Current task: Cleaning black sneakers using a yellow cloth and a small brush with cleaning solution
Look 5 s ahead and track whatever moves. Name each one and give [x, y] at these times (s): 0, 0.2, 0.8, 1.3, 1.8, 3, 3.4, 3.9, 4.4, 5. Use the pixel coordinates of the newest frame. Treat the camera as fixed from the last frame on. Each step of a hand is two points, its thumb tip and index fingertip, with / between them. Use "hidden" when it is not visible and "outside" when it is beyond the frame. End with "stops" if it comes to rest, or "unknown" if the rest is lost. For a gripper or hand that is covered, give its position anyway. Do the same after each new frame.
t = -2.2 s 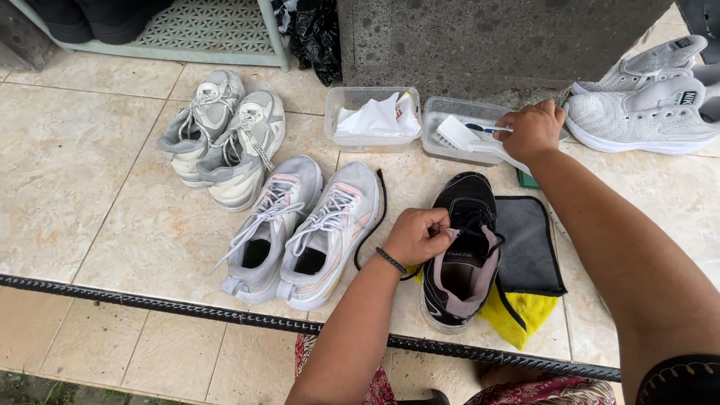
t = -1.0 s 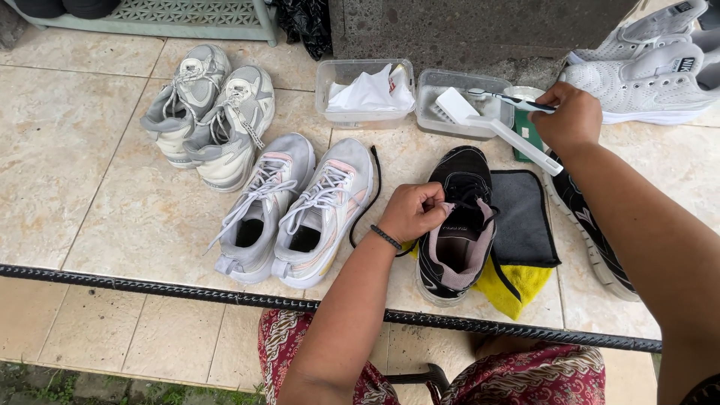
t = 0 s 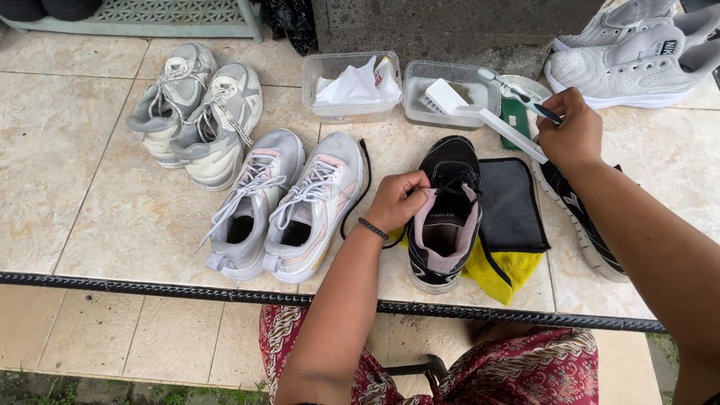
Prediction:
black sneaker with pink lining: [446, 214] [440, 207] [442, 208] [430, 198] [435, 210] [429, 205] [436, 205] [438, 205] stops
blue and white toothbrush: [521, 96] [524, 96] [519, 116] [531, 107] [506, 221] [467, 228] [469, 171] [461, 164] [460, 154] [462, 148]
left hand: [425, 194]/[422, 200] [406, 182]/[411, 184] [410, 173]/[437, 170] [415, 187]/[420, 159] [426, 193]/[425, 160] [424, 183]/[418, 157] [436, 196]/[425, 159] [438, 199]/[422, 148] [436, 199]/[421, 147] [434, 194]/[421, 149]
right hand: [544, 120]/[548, 109] [547, 123]/[551, 111] [543, 138]/[543, 128] [550, 130]/[556, 120] [524, 256]/[520, 246] [479, 264]/[478, 232] [483, 206]/[479, 177] [479, 196]/[471, 167] [485, 180]/[469, 153] [488, 174]/[470, 148]

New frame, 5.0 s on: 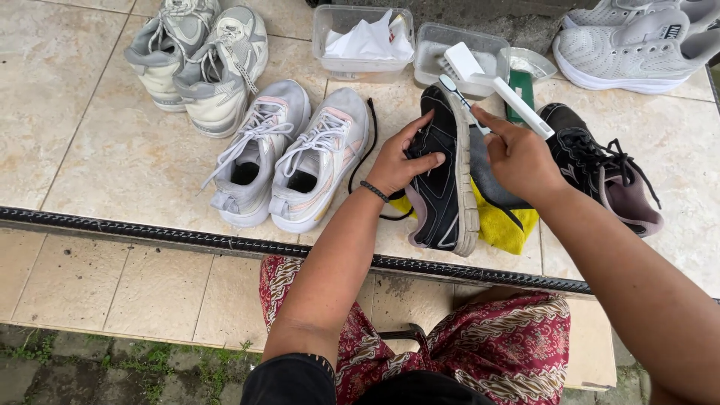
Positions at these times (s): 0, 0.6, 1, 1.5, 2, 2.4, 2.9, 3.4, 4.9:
blue and white toothbrush: [470, 110] [477, 121] [467, 102] [467, 98] [472, 100] [488, 124] [501, 158] [472, 137] [488, 203]
left hand: [439, 156]/[429, 111] [437, 153]/[429, 112] [435, 155]/[429, 115] [434, 155]/[428, 115] [435, 153]/[431, 113] [437, 154]/[433, 114] [435, 150]/[427, 110] [436, 147]/[428, 105] [450, 177]/[411, 119]
right hand: [494, 138]/[478, 110] [503, 151]/[485, 122] [484, 125]/[469, 99] [489, 119]/[471, 96] [486, 123]/[471, 98] [508, 156]/[496, 126] [514, 194]/[511, 157] [488, 163]/[480, 138] [506, 232]/[497, 206]

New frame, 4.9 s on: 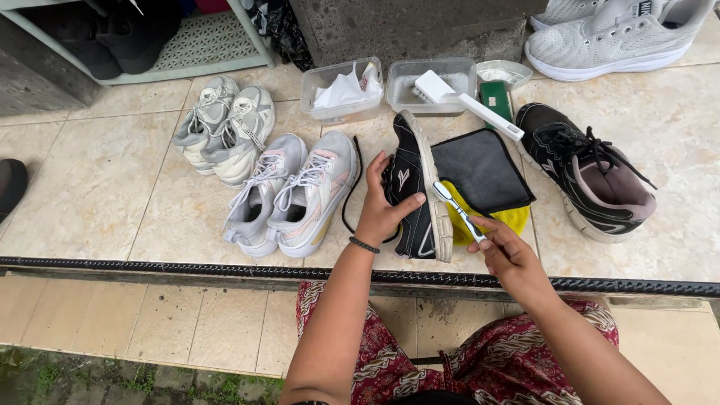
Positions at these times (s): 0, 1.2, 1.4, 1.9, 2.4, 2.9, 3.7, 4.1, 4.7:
black sneaker with pink lining: [419, 188] [440, 180] stops
blue and white toothbrush: [464, 216] [479, 202] [475, 190] [477, 194] [480, 199] [477, 201] [496, 237] [503, 236] [491, 232]
left hand: [422, 198]/[381, 153] [445, 182]/[433, 144] [445, 180]/[432, 144] [443, 181]/[433, 145] [447, 180]/[437, 144] [445, 180]/[435, 144] [441, 182]/[436, 149] [439, 181]/[432, 148] [437, 183]/[429, 151]
right hand: [485, 242]/[473, 218] [500, 228]/[489, 205] [493, 212]/[482, 187] [493, 220]/[481, 196] [500, 227]/[490, 203] [498, 229]/[487, 205] [515, 275]/[507, 243] [521, 268]/[511, 236] [514, 273]/[500, 239]

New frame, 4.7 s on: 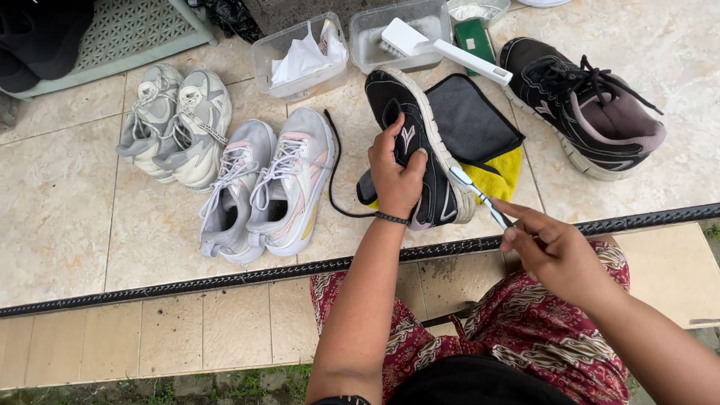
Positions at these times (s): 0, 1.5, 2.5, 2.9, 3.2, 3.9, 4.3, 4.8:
blue and white toothbrush: [484, 198] [470, 178] [486, 213] [477, 188] [481, 202] [481, 197] [478, 184] [476, 179]
right hand: [514, 238]/[494, 203] [494, 207]/[479, 181] [505, 255]/[490, 218] [496, 225]/[482, 193] [497, 242]/[487, 206] [500, 237]/[488, 203] [495, 219]/[485, 189] [494, 215]/[480, 185]

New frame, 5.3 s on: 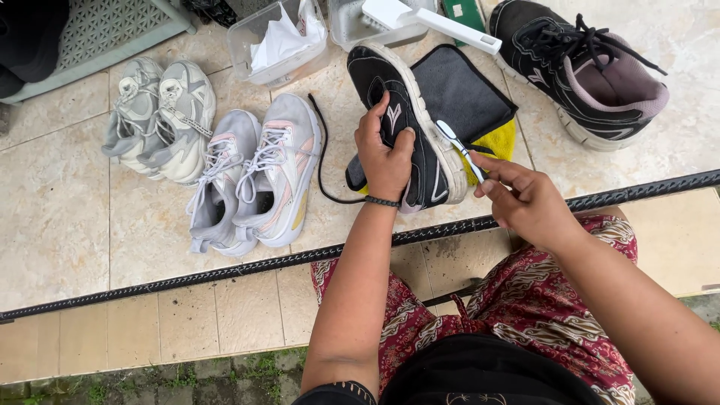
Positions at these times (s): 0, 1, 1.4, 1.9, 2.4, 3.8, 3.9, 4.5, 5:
black sneaker with pink lining: [406, 126] [396, 133] [379, 144] [364, 147] [370, 143] [391, 164] stops
blue and white toothbrush: [464, 152] [456, 128] [427, 144] [459, 97] [463, 82] [356, 35] [353, 29] [374, 34] outside
yellow and grey cloth: [464, 106] [464, 106] [464, 106] [441, 126] [448, 133] [437, 148] [436, 146] [442, 151] [430, 132]
left hand: [406, 129]/[385, 91] [393, 137]/[369, 101] [372, 149]/[355, 117] [345, 153]/[327, 126] [355, 152]/[331, 121] [384, 168]/[381, 133] [381, 168]/[381, 133] [379, 166]/[375, 129] [381, 163]/[382, 128]
right hand: [488, 187]/[475, 158] [478, 155]/[465, 125] [458, 161]/[441, 144] [467, 126]/[470, 118] [476, 107]/[479, 88] [357, 53]/[374, 64] [359, 46]/[369, 60] [379, 68]/[380, 64] [391, 16]/[400, 23]

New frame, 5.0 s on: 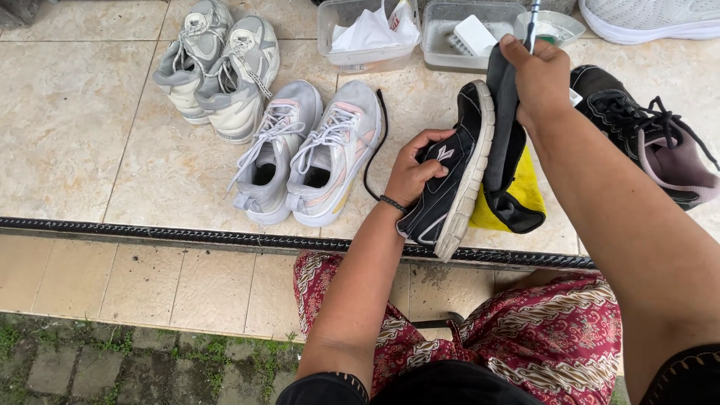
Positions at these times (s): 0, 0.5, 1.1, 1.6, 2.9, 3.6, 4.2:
blue and white toothbrush: [532, 20] [471, 51] [483, 49] [484, 45] [474, 86] [460, 74] [489, 62]
yellow and grey cloth: [510, 152] [509, 170] [510, 179] [509, 171] [504, 193] [505, 179] [502, 176]
left hand: [441, 169]/[453, 136] [443, 169]/[452, 140] [442, 172]/[453, 140] [442, 169]/[452, 136] [446, 147]/[446, 133] [441, 145]/[438, 132] [440, 144]/[438, 130]
right hand: [503, 36]/[509, 45] [462, 86]/[470, 88] [465, 83]/[470, 82] [477, 80]/[480, 85] [478, 110]/[487, 113] [460, 92]/[463, 92] [474, 100]/[472, 89]

